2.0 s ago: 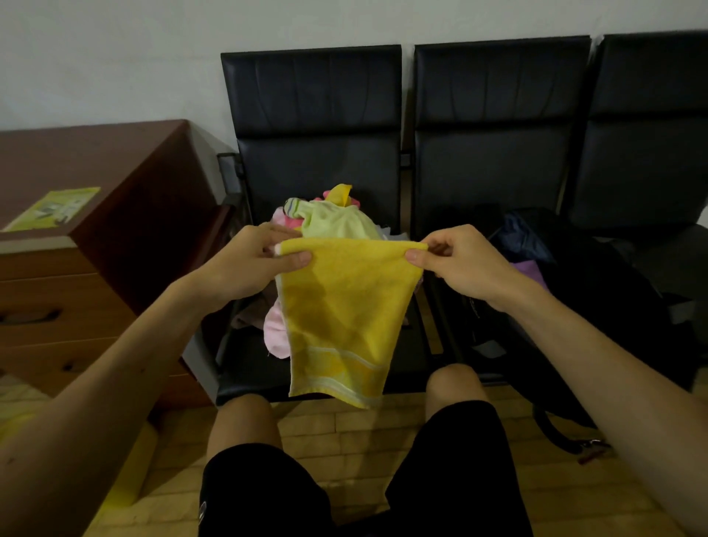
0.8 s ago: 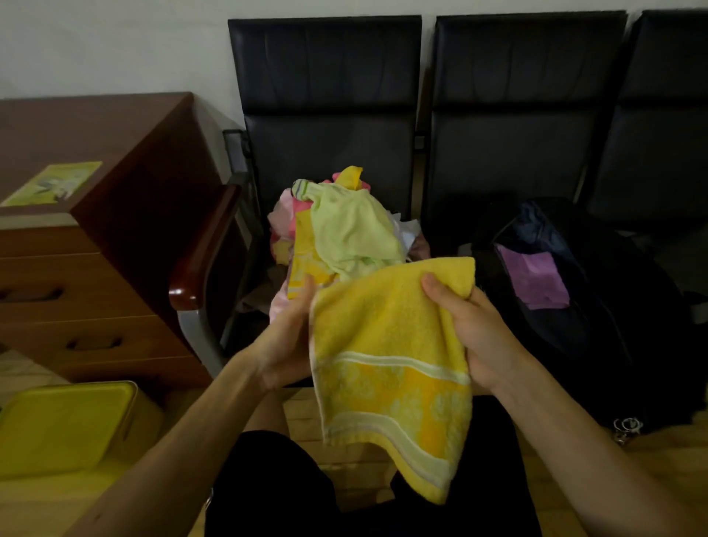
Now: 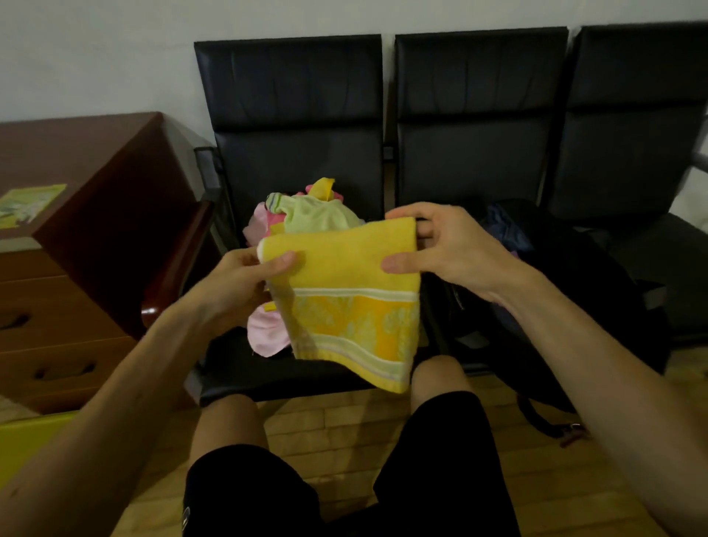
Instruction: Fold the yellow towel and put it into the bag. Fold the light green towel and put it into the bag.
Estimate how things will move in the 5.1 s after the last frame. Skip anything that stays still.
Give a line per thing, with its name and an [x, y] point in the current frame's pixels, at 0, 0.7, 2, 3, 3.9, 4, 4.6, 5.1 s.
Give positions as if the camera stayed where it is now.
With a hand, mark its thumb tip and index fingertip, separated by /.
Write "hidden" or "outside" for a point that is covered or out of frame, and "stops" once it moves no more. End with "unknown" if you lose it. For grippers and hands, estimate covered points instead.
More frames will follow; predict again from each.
yellow towel: [348, 297] [417, 269] [515, 277] [532, 270] [582, 276] [579, 278] stops
light green striped towel: [315, 215] [315, 215] [315, 215] [315, 215] [315, 215] [315, 215] [315, 215] [340, 203]
left hand: [296, 255]/[301, 258] [380, 225]/[379, 215] [512, 269]/[508, 272] [528, 263]/[523, 257] [567, 283]/[563, 266] [569, 285]/[562, 271] [491, 226]/[492, 223] [337, 295]/[334, 290]
right hand: [383, 271]/[383, 221] [476, 221]/[469, 229] [551, 256]/[551, 262] [629, 250]/[632, 224] unknown

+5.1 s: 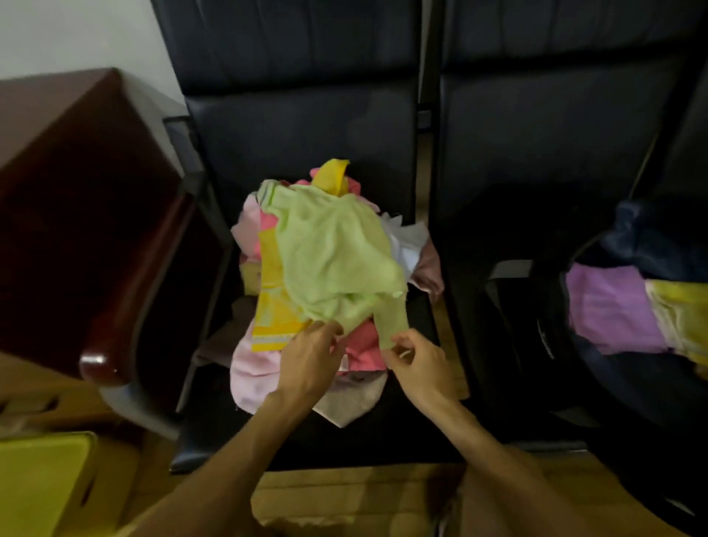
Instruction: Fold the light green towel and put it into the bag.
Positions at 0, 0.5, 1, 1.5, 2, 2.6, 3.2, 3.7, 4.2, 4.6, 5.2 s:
light green striped towel: [335, 255] [328, 247] [293, 244] [195, 67] [90, 204] hidden hidden outside outside outside [321, 535]
left hand: [343, 343]/[339, 335] [341, 344]/[336, 335] [399, 286]/[385, 255] outside/[118, 15] unknown
right hand: [382, 348]/[390, 341] [391, 331]/[394, 335] [363, 223]/[347, 230] unknown

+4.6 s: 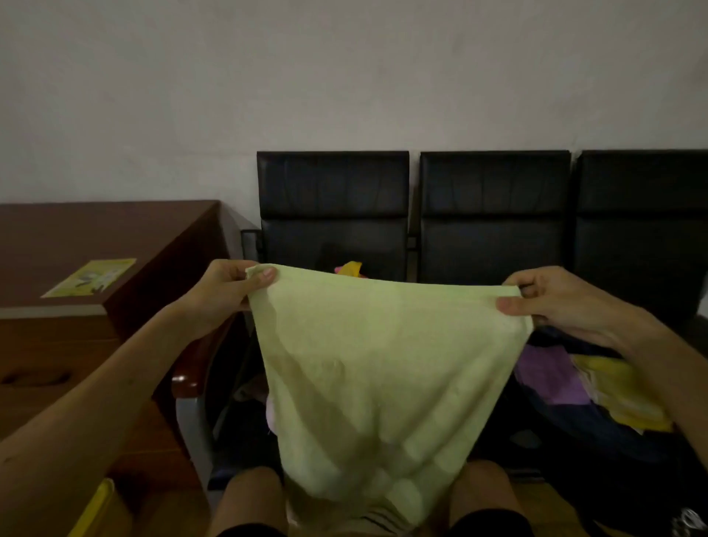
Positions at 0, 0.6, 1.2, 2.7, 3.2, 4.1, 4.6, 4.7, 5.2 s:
light green striped towel: [382, 387] [367, 404] [371, 462] [366, 455] [370, 420] [377, 406] [359, 409] [361, 409] [383, 429]
left hand: [274, 272]/[285, 281] [285, 317]/[292, 333] [362, 391]/[372, 396] [358, 378]/[369, 391] [317, 359]/[332, 366] [353, 307]/[356, 335] [327, 316]/[344, 327] [319, 320]/[333, 332] [304, 345]/[334, 354]
right hand: [493, 309]/[494, 308] [460, 330]/[454, 339] [385, 394]/[381, 399] [394, 413]/[414, 388] [404, 356]/[397, 360] [439, 338]/[411, 351] [369, 450]/[361, 445] [379, 441]/[372, 437] [414, 347]/[389, 347]

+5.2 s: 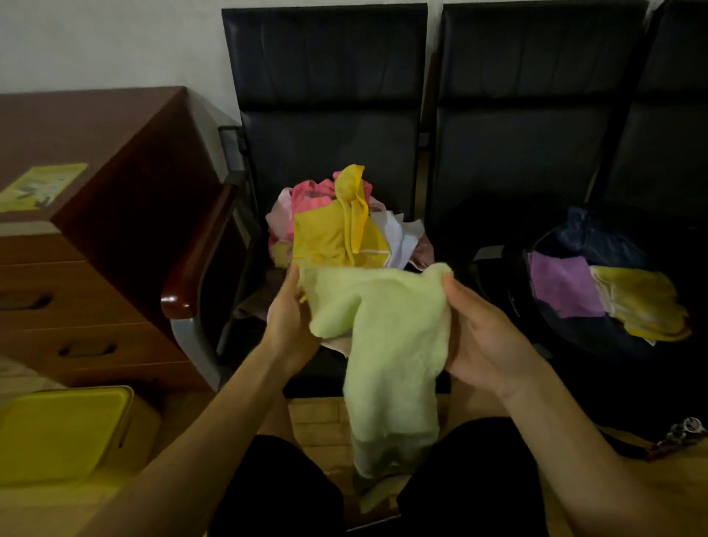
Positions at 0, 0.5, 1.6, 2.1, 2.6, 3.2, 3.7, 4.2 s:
light green striped towel: [393, 360] [400, 340] [378, 374] [376, 338] [374, 307] [375, 321] [386, 330] [366, 352]
left hand: [299, 266]/[335, 275] [366, 337]/[389, 346] [346, 297]/[359, 299] [333, 251]/[326, 231] [323, 237]/[319, 210] [336, 246]/[324, 236] [350, 271]/[338, 260] [339, 246]/[332, 249]
right hand: [438, 272]/[403, 271] [471, 249]/[427, 246] [422, 330]/[411, 305] [453, 259]/[448, 239] [434, 255]/[434, 212] [444, 256]/[444, 234] [453, 281]/[458, 276] [400, 382]/[387, 356]

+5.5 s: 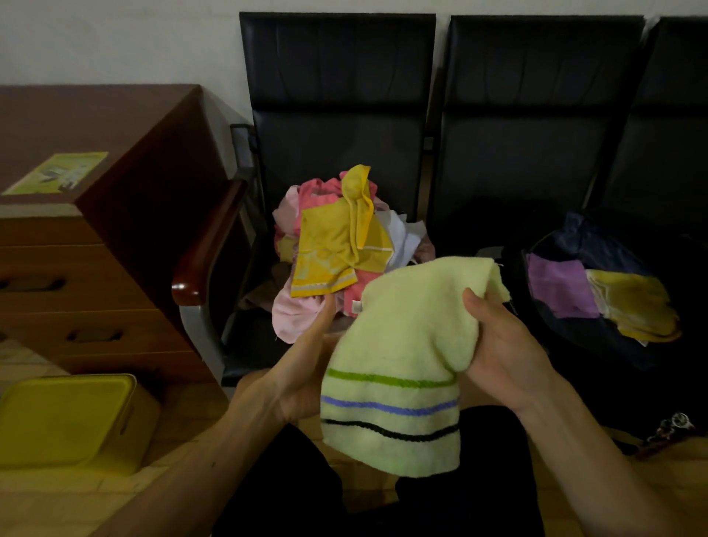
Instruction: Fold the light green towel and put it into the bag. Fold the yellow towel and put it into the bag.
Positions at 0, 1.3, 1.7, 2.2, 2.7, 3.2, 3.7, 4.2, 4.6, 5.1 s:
light green striped towel: [404, 360] [388, 263] [378, 267] [425, 251] [451, 318] [576, 314] [553, 285] [560, 283] stops
yellow towel: [337, 238] [337, 238] [337, 238] [337, 238] [337, 238] [337, 238] [337, 238] [337, 238] [337, 238] [333, 209]
left hand: [342, 295]/[391, 330] [334, 197]/[339, 202] [333, 192]/[348, 206] [397, 238]/[380, 169] [446, 292]/[440, 242] [557, 302]/[550, 269] [543, 284]/[545, 254] [558, 277]/[552, 257] [439, 285]/[440, 283] [335, 303]/[335, 284]
right hand: [466, 294]/[428, 269] [436, 218]/[443, 198] [442, 227]/[445, 237] [506, 193]/[471, 194] [489, 329]/[479, 314] [607, 305]/[610, 293] [579, 281]/[583, 273] [574, 275]/[587, 265] [465, 306]/[466, 300] [349, 290]/[350, 284]

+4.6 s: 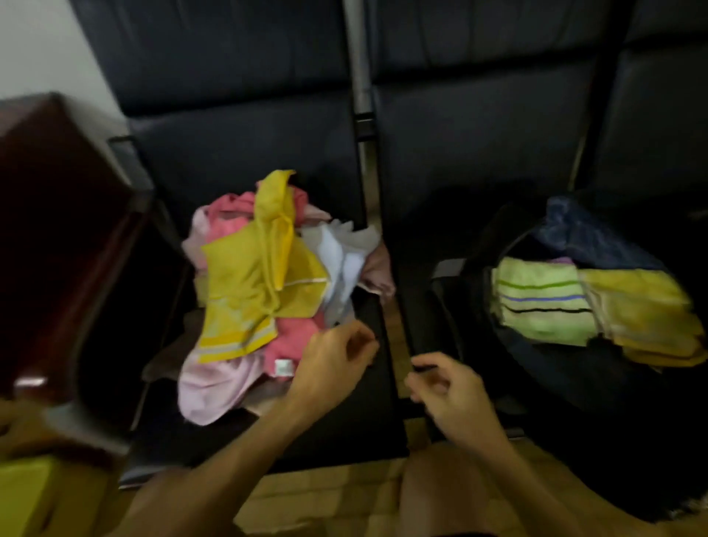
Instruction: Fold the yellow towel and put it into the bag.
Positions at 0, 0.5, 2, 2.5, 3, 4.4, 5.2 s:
yellow towel: [257, 277] [268, 274] [224, 99] [319, 179] [242, 319] [296, 405] [284, 522]
left hand: [370, 347]/[371, 345] [254, 368]/[253, 341] unknown
right hand: [405, 378]/[406, 370] [265, 353]/[267, 343] unknown

